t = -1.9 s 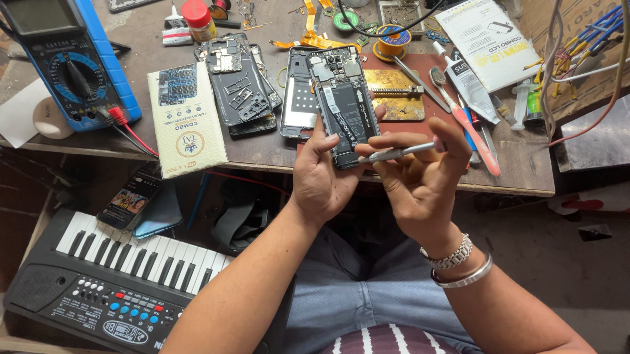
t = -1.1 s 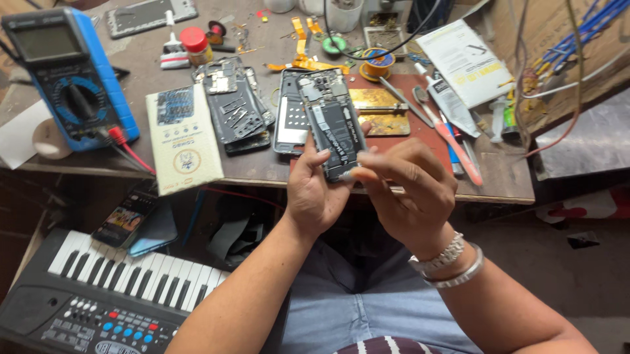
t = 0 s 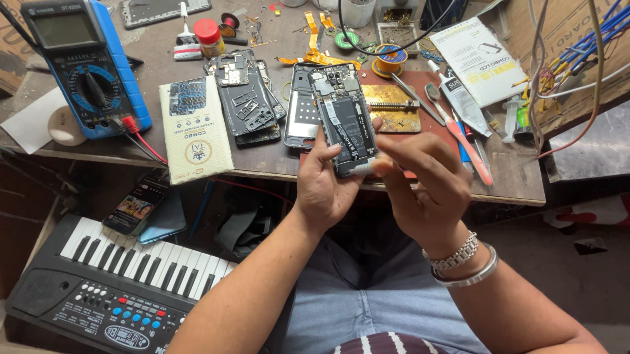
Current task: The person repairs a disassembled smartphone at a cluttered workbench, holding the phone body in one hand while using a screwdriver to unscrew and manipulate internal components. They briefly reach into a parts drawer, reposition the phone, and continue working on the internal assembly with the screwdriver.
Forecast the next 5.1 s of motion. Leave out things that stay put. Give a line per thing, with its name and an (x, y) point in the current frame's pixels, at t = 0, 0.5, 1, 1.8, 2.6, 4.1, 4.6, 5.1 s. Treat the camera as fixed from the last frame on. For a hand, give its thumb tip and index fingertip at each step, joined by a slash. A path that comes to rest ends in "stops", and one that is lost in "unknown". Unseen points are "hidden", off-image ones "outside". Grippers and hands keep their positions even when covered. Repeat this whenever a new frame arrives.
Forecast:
silver precision screwdriver with pink cap: (366, 168) (369, 161) (470, 109) (451, 108) (432, 152) (392, 147) (396, 148) (400, 140)
right hand: (372, 157)/(380, 130) (378, 156)/(389, 118) (455, 112)/(521, 83) (436, 112)/(484, 81) (413, 157)/(469, 130) (393, 154)/(406, 121) (387, 148)/(405, 110) (382, 157)/(430, 96)

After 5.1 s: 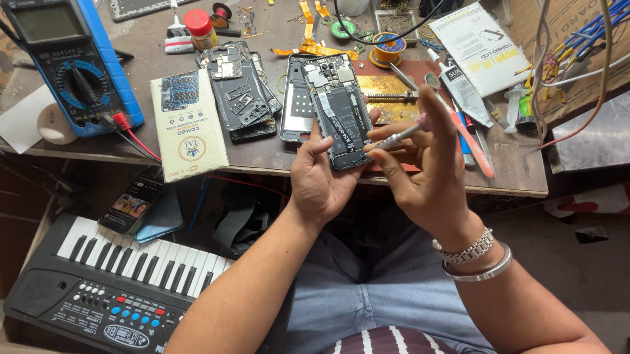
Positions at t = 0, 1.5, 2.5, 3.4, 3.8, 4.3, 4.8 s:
silver precision screwdriver with pink cap: (396, 138) (417, 124) (420, 131) (424, 139) (424, 140) (400, 145) (407, 147)
left hand: (327, 139)/(345, 94) (360, 155)/(351, 100) (353, 153)/(349, 97) (353, 157)/(350, 95) (354, 155)/(348, 96) (349, 156)/(345, 96) (349, 158)/(343, 96)
right hand: (377, 155)/(427, 92) (391, 139)/(460, 86) (396, 142)/(465, 98) (398, 150)/(468, 106) (398, 152)/(464, 108) (379, 159)/(410, 113) (407, 149)/(431, 117)

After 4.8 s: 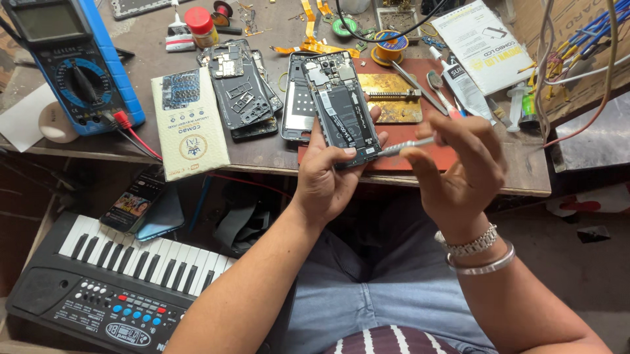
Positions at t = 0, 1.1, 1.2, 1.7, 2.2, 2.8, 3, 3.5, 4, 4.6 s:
silver precision screwdriver with pink cap: (408, 147) (448, 132) (469, 115) (456, 107) (453, 106) (441, 133) (438, 136) (436, 137) (417, 143) (417, 146)
right hand: (408, 149)/(432, 116) (437, 138)/(507, 96) (457, 119)/(527, 85) (449, 110)/(503, 78) (448, 109)/(500, 76) (431, 138)/(492, 98) (430, 141)/(489, 100) (428, 142)/(483, 101) (425, 149)/(450, 108) (419, 137)/(447, 108)

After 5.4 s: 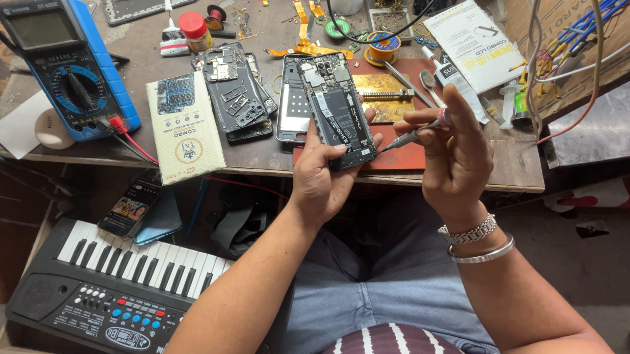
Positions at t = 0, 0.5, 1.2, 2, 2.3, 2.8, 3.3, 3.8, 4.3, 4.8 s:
opened smartphone body with battery: (336, 110) (336, 111) (337, 112) (338, 111) (340, 112) (286, 126) (279, 151) (285, 152) (288, 154) (268, 223)
silver precision screwdriver with pink cap: (413, 135) (417, 143) (414, 134) (456, 104) (447, 110) (443, 90) (444, 97) stops
left hand: (342, 154)/(337, 95) (341, 154)/(336, 96) (341, 153)/(336, 96) (333, 139)/(339, 92) (336, 138)/(339, 88) (274, 151)/(290, 102) (262, 178)/(283, 125) (262, 173)/(291, 126) (264, 178)/(291, 128) (249, 251)/(268, 182)
right hand: (424, 131)/(449, 92) (416, 130)/(446, 108) (417, 137)/(443, 105) (445, 132)/(451, 117) (439, 133)/(439, 121) (432, 127)/(432, 109) (427, 143)/(428, 134) (381, 111)/(386, 103) (381, 113)/(383, 107) (388, 101)/(395, 99)

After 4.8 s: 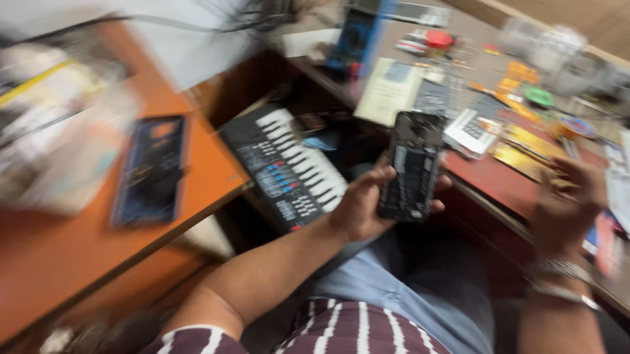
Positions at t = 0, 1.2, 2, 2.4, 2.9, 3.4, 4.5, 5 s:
opened smartphone body with battery: (411, 166) (323, 202) (318, 201) (322, 198) (376, 175) (465, 152) (477, 163) (475, 165)
blue phone back cover: (151, 170) (151, 170) (177, 159) (201, 151) (387, 120) (556, 164) (546, 168) (543, 165)
black camera cover plate: (153, 172) (153, 172) (192, 159) (219, 150) (400, 124) (561, 172) (548, 180) (548, 181)
small black camera module: hidden hidden (205, 179) (222, 173) (388, 148) (543, 186) (531, 190) (533, 188)
left hand: (394, 169)/(426, 146) (311, 186)/(316, 174) (304, 189)/(312, 166) (309, 188)/(322, 173) (363, 163)/(387, 146) (454, 141)/(487, 146) (463, 150)/(500, 151) (462, 150)/(499, 152)
right hand: (545, 168)/(552, 170) (200, 178)/(212, 153) (231, 153)/(248, 137) (256, 149)/(280, 131) (433, 140)/(476, 131) (596, 194)/outside (583, 195)/(604, 206) (544, 171)/(555, 163)

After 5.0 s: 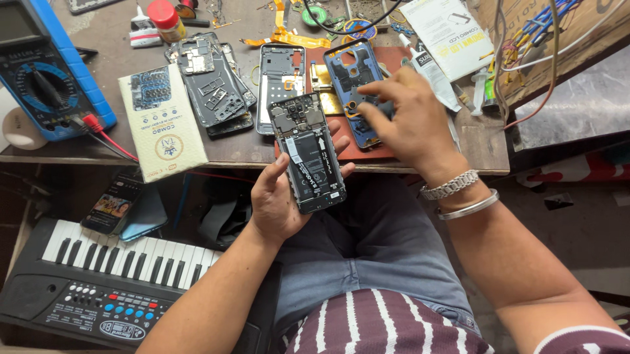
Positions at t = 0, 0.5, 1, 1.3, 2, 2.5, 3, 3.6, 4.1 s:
opened smartphone body with battery: (307, 152) (306, 152) (307, 152) (307, 152) (308, 152) (314, 160) (318, 166) stops
small black camera module: (365, 125) (365, 125) (365, 125) (374, 122) (377, 133) (380, 120) (374, 148) (359, 149) (327, 131)
left hand: (284, 154)/(317, 120) (283, 154)/(319, 121) (285, 152)/(319, 120) (285, 152)/(319, 120) (285, 153)/(319, 120) (296, 156)/(333, 129) (299, 156)/(343, 138) (301, 158)/(342, 140) (303, 160)/(336, 136)
right hand: (362, 108)/(366, 93) (397, 93)/(401, 86) (379, 119)/(378, 103) (369, 131)/(369, 110) (371, 137)/(381, 128) (376, 126)/(382, 110) (384, 155)/(383, 137) (364, 166)/(366, 138) (320, 147)/(334, 126)

